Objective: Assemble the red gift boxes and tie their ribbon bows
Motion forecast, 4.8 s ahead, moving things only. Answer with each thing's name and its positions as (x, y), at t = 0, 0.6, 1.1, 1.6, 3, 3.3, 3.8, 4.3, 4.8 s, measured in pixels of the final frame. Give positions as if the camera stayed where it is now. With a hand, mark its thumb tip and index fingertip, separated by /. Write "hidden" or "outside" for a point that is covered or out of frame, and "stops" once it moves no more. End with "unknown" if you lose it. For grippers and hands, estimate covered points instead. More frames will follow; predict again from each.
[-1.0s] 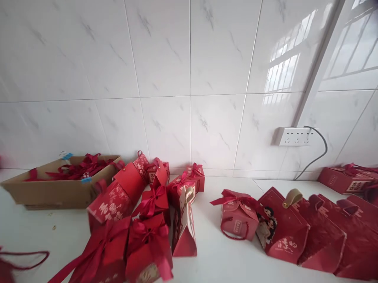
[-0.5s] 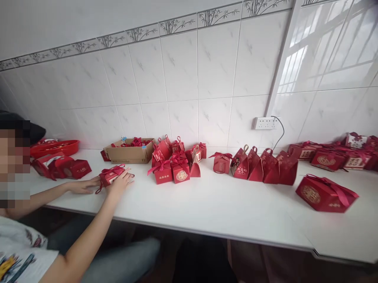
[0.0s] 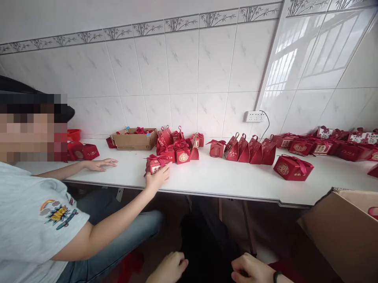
red gift box with ribbon bow, cord handle and cream side label: (158, 164) (171, 164) (180, 163) (213, 140) (215, 153) stops
left hand: (184, 220)/(182, 221) (169, 169)/(163, 163) (180, 172)/(165, 160) unknown
right hand: (231, 278)/(248, 281) (197, 207)/(197, 214) (202, 174)/(202, 180) (221, 140)/(217, 141) (221, 149)/(223, 152) stops

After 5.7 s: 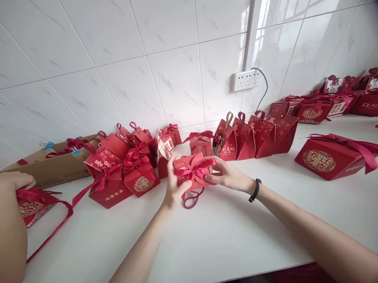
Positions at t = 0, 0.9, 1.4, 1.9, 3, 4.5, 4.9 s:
left hand: (190, 178)/(177, 153) (191, 168)/(177, 157) (191, 168)/(177, 157) (193, 168)/(179, 157) (195, 177)/(179, 151) (185, 171)/(182, 161) (184, 169)/(182, 172)
right hand: (204, 178)/(199, 169) (201, 187)/(217, 196) (205, 189)/(213, 201) (210, 194)/(218, 204) (210, 194)/(201, 152) (208, 190)/(201, 150) (216, 181)/(202, 153)

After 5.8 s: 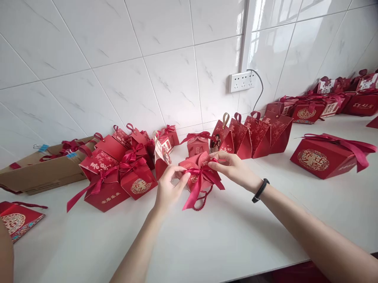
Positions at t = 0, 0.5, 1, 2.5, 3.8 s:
red gift box with ribbon bow, cord handle and cream side label: (198, 173) (196, 170) (192, 168) (190, 169) (204, 166)
left hand: (188, 174)/(185, 173) (184, 169)/(181, 173) (177, 166)/(177, 168) (176, 165)/(176, 172) (179, 172)/(184, 158)
right hand: (207, 162)/(212, 167) (209, 163)/(217, 165) (209, 161)/(217, 166) (208, 176)/(200, 153) (215, 153)/(201, 154)

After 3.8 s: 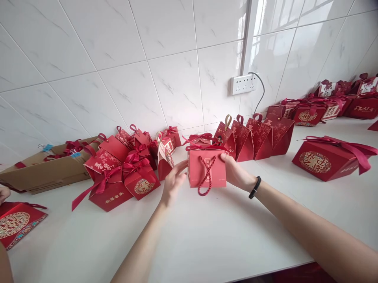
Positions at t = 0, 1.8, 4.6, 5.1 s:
red gift box with ribbon bow, cord handle and cream side label: (207, 167) (212, 165) (205, 176) (199, 174)
left hand: (183, 172)/(187, 159) (204, 189)/(191, 163) unknown
right hand: (218, 154)/(204, 155) (210, 154)/(199, 156) (222, 193)/(213, 149) (208, 196)/(213, 152)

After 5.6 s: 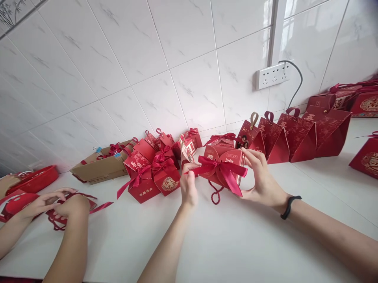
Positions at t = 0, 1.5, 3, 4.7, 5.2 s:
red gift box with ribbon bow, cord handle and cream side label: (222, 165) (227, 166) (235, 154) hidden hidden
left hand: (190, 165)/(193, 164) (203, 173)/(208, 165) (204, 174)/(202, 160) unknown
right hand: (230, 189)/(242, 148) (243, 156)/(226, 156) (262, 154)/(239, 144) unknown

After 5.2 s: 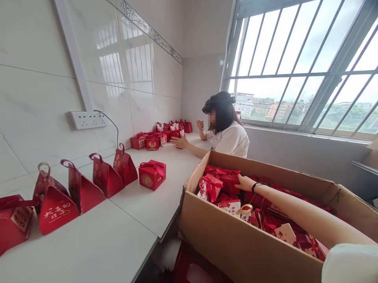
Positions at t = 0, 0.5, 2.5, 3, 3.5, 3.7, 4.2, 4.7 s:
small red gift box with ribbon bow and cord handle: (13, 224) (13, 224) outside outside outside outside outside outside

